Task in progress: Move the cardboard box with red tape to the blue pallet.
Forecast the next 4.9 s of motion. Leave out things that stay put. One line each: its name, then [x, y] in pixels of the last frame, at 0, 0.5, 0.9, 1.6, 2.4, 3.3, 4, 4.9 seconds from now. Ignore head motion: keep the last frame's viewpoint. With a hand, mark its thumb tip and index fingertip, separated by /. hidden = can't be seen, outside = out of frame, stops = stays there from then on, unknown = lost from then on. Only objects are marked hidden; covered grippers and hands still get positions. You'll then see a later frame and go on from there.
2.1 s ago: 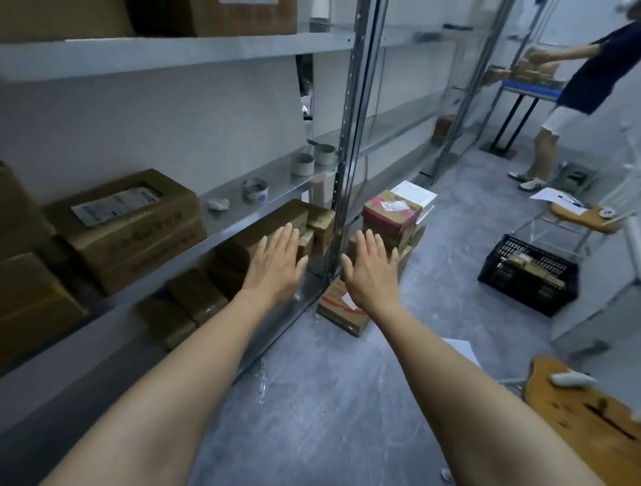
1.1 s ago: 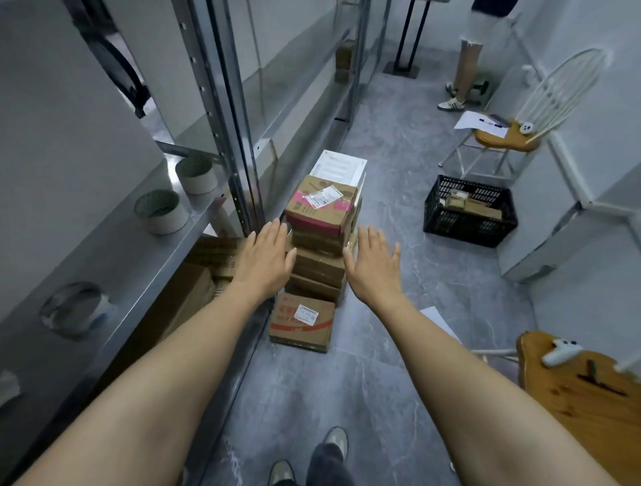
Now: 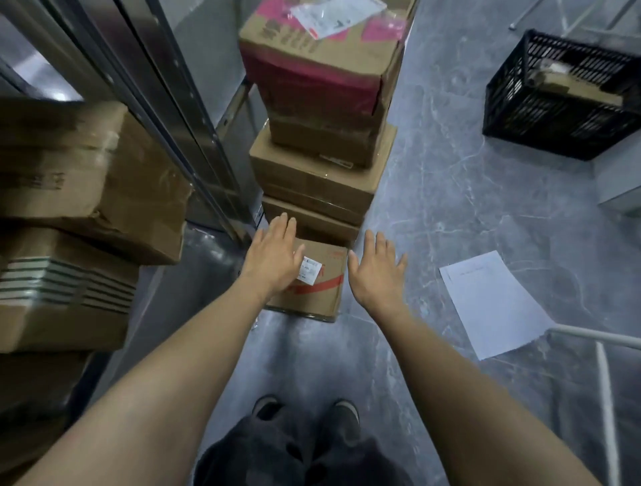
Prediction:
flat cardboard box with red stripe and print: [306, 279] [306, 279] [298, 276] [300, 279] [369, 253] hidden hidden hidden
left hand: [302, 242]/[291, 214] [284, 262]/[276, 243] [273, 260]/[265, 246] [273, 261]/[263, 244] [303, 199]/[278, 157] unknown
right hand: [353, 250]/[370, 229] [333, 271]/[343, 256] [327, 274]/[341, 260] [334, 275]/[347, 261] [469, 248]/[496, 212] unknown

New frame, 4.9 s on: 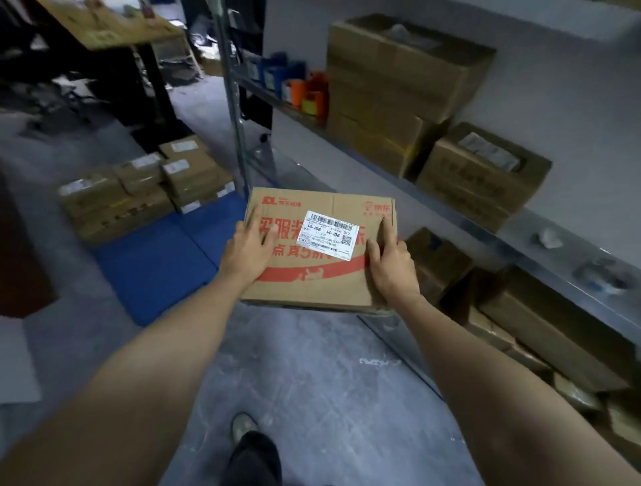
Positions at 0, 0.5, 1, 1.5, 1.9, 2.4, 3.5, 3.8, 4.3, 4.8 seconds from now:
flat cardboard box with red stripe and print: [317, 248] [156, 198] [103, 194] [73, 157] [44, 155] [83, 191] [124, 243] stops
left hand: [274, 224]/[257, 199] [97, 189]/[72, 172] [46, 192]/[22, 184] [24, 156]/outside outside [48, 194]/[31, 192] [101, 247]/[89, 245] [100, 245]/[88, 243] [100, 244]/[89, 243] [101, 238]/[90, 235]
right hand: [371, 236]/[389, 212] [205, 172]/[217, 150] [147, 168]/[154, 149] [111, 135]/[116, 122] [79, 135]/[86, 124] [106, 173]/[110, 163] [141, 229]/[144, 220] [142, 228]/[145, 220] [141, 227]/[144, 219] [132, 224]/[136, 214]

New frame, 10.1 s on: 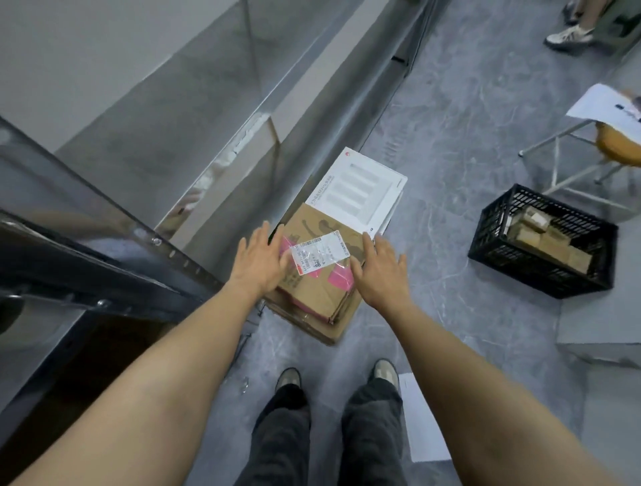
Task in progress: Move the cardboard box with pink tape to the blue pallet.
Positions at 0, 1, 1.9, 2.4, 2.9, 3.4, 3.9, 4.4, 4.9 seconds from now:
cardboard box with pink tape: [319, 261] [319, 261] [313, 256] [310, 253] [282, 277] outside outside hidden hidden
left hand: [288, 247]/[279, 222] [285, 282]/[259, 268] [305, 285]/[277, 283] [303, 279]/[273, 282] [283, 321]/[241, 343] outside unknown
right hand: [354, 256]/[367, 232] [347, 236]/[338, 211] [339, 243]/[327, 224] [331, 237]/[318, 214] [306, 249]/[277, 219] [266, 434]/[203, 423] outside unknown

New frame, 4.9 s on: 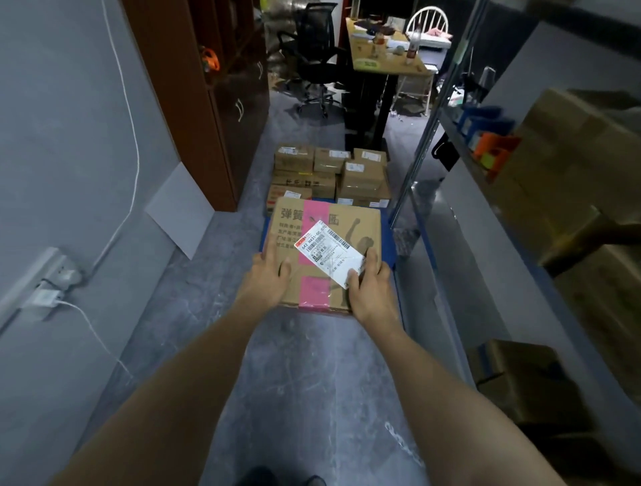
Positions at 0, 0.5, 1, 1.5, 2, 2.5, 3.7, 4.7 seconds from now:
cardboard box with pink tape: [322, 255] [298, 182] [278, 142] [280, 123] [274, 130] [286, 161] [289, 178] [291, 180]
left hand: [285, 257]/[271, 231] [268, 181]/[258, 169] [255, 134]/[247, 136] [259, 118]/[252, 112] [258, 125]/[252, 121] [273, 157]/[267, 152] [278, 176]/[273, 170] [293, 119]/[291, 113]
right hand: [354, 269]/[372, 246] [319, 188]/[334, 175] [295, 145]/[309, 135] [294, 123]/[304, 117] [285, 127]/[295, 122] [295, 159]/[303, 154] [296, 177]/[303, 172] [318, 121]/[328, 118]

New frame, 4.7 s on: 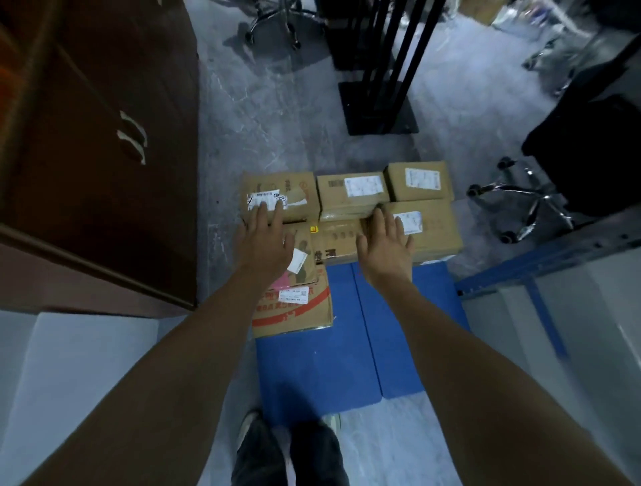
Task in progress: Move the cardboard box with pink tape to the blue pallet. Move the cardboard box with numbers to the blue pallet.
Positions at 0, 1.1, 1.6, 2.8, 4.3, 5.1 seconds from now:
left hand: [288, 229]/[276, 203] outside unknown
right hand: [363, 232]/[382, 208] outside unknown

